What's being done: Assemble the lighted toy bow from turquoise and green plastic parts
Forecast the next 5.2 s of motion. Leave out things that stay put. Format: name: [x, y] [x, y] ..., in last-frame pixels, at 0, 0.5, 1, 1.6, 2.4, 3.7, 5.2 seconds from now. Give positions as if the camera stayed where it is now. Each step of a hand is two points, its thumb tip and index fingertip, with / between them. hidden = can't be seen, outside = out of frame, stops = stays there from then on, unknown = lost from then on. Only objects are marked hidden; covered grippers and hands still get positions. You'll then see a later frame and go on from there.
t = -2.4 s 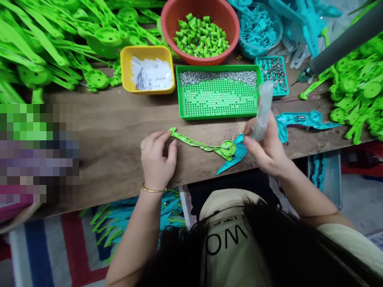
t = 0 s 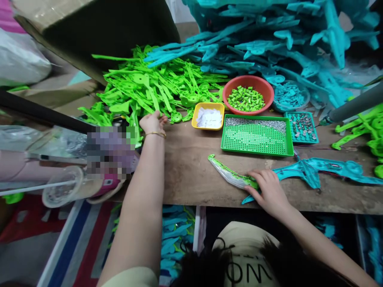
turquoise bow body: [306, 170] [306, 170] [306, 170] [306, 170] [306, 170] [306, 170] [307, 162]
green limb base half: [230, 172] [231, 171] [234, 173] [229, 168] hidden hidden [221, 177]
clear plastic blade: [229, 177] [229, 177] [229, 177] [229, 177] [229, 177] [229, 177] [230, 186]
green limb cover half: [154, 99] [155, 107] [133, 88] [226, 177] [232, 172] [233, 172] [224, 172]
left hand: [160, 110]/[155, 110] [147, 121]/[146, 122] [101, 115]/[96, 104] [206, 160]/[201, 151] [211, 155]/[210, 157] [210, 156]/[208, 157] [228, 176]/[217, 169]
right hand: [246, 186]/[247, 175] [245, 186]/[247, 176] [251, 185]/[252, 171] [245, 206]/[246, 182] [252, 188]/[248, 176] [251, 191]/[248, 176] [233, 185]/[241, 182]

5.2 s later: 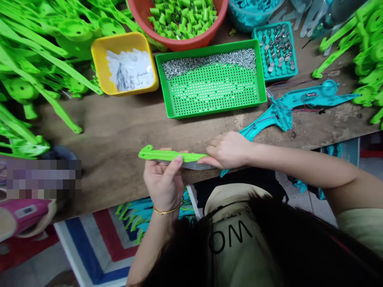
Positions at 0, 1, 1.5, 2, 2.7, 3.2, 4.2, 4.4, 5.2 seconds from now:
turquoise bow body: [280, 110] [294, 112] [299, 112] [297, 112] [301, 111] [310, 105] [281, 117] [294, 119] [286, 122]
green limb base half: [178, 159] [173, 180] [173, 179] [171, 182] [179, 175] hidden hidden hidden hidden
clear plastic blade: [193, 166] [184, 182] hidden hidden hidden [174, 159] [205, 125] [208, 128] [203, 156]
green limb cover half: [177, 155] [172, 174] [171, 174] [169, 176] [177, 170] [176, 148] [203, 114] [208, 114] [207, 148]
left hand: [184, 157]/[168, 151] [195, 178]/[186, 164] [195, 175]/[193, 167] [195, 174]/[191, 169] [210, 167]/[202, 159] [223, 163]/[216, 159] [166, 164]/[203, 159] [166, 167]/[202, 161] [57, 79]/[52, 67]
right hand: [197, 163]/[211, 153] [207, 173]/[209, 165] [206, 174]/[204, 163] [202, 170]/[204, 167] [223, 164]/[224, 149] [213, 139]/[227, 142] [258, 102]/[248, 106] [272, 103]/[257, 106] [234, 142]/[232, 140]

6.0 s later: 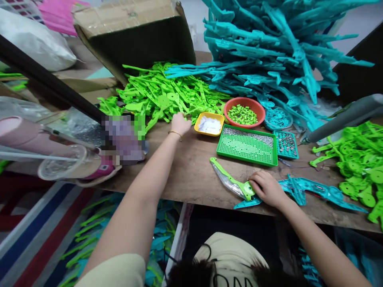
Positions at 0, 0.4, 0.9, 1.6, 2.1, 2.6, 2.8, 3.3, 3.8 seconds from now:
turquoise bow body: [294, 187] [294, 187] [294, 187] [294, 187] [294, 187] [294, 186] [297, 185] [293, 182] [258, 187]
clear plastic blade: [226, 182] [226, 182] [226, 182] [226, 182] [226, 182] [226, 182] [226, 182] [223, 174] [203, 165]
green limb cover half: [231, 177] [231, 177] [231, 177] [231, 177] [231, 177] [231, 177] [231, 177] [231, 172] [215, 162]
thin green plastic sprue: hidden [187, 119] [124, 170] [126, 178] [174, 192] hidden hidden hidden hidden
thin green plastic sprue: hidden hidden [160, 175] [119, 203] hidden hidden hidden hidden hidden
left hand: [186, 122]/[183, 116] [186, 124]/[183, 121] [132, 186]/[133, 181] [123, 200]/[130, 195] [184, 197]/[186, 196] unknown
right hand: [250, 183]/[249, 183] [251, 182]/[250, 181] [228, 180]/[229, 176] [220, 180]/[222, 176] [252, 181]/[254, 176] [292, 186]/[291, 184] [307, 186]/[304, 185] [351, 198]/[346, 194] [307, 175]/[304, 166]

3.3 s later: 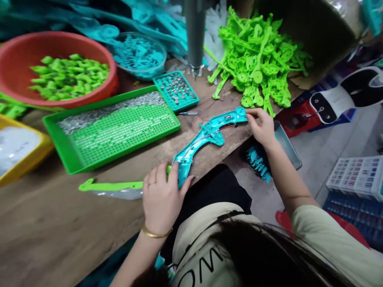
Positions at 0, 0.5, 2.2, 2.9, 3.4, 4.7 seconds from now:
turquoise bow body: [209, 132] [187, 160] [208, 147] stops
clear plastic blade: [123, 195] [65, 218] hidden hidden hidden hidden
green limb cover half: [127, 186] [74, 203] [98, 184] stops
green limb base half: [214, 59] [214, 59] [214, 59] [227, 63] hidden [236, 120]
red and blue wire: hidden [191, 130] hidden [225, 164] [240, 163] [231, 170]
left hand: [190, 177]/[177, 163] [144, 211]/[142, 188] [197, 133]/[194, 123] [225, 64]/[231, 52] unknown
right hand: [248, 115]/[245, 114] [218, 115]/[212, 108] unknown

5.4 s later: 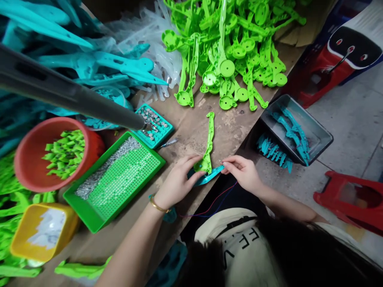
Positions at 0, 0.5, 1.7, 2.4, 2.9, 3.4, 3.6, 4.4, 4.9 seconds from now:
green limb base half: [209, 145] [208, 145] [210, 129] [210, 129] [210, 128] [211, 144] stops
red and blue wire: [214, 203] [221, 198] [204, 204] stops
left hand: [205, 172]/[205, 158] [211, 170]/[210, 157] [208, 139]/[210, 137] [210, 140]/[212, 139] [210, 140]/[213, 139] [207, 154]/[208, 146] [206, 151]/[208, 150] [210, 145]/[212, 144] [210, 150]/[211, 147]
right hand: [223, 164]/[222, 163] [229, 175]/[227, 174] [209, 124]/[210, 126] [209, 122]/[209, 125] [209, 126]/[209, 130] [213, 137]/[208, 137] [212, 142]/[210, 142] [215, 144]/[211, 144] [214, 149]/[213, 149]

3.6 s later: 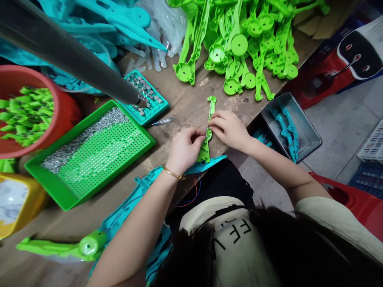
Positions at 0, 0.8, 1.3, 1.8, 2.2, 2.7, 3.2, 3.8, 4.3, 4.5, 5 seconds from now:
red and blue wire: [195, 194] [195, 190] [195, 191] [195, 195] [196, 196] [195, 196] [209, 140] [208, 143] [207, 144] stops
left hand: [203, 137]/[205, 136] [208, 130]/[210, 130] [207, 136]/[209, 133] [208, 139]/[210, 138] [212, 141]/[212, 142] [211, 140]/[213, 140] [210, 144]/[210, 143] [207, 151]/[209, 146] [207, 154]/[210, 148] [206, 154]/[210, 149] [204, 153]/[206, 149]
right hand: [210, 128]/[207, 128] [213, 131]/[209, 131] [212, 135]/[211, 135] [213, 135]/[210, 134] [215, 132]/[213, 133] [216, 138]/[212, 138] [214, 141]/[214, 142] [210, 143]/[211, 146] [209, 146]/[209, 147] [208, 143]/[203, 140] [208, 134]/[208, 135]

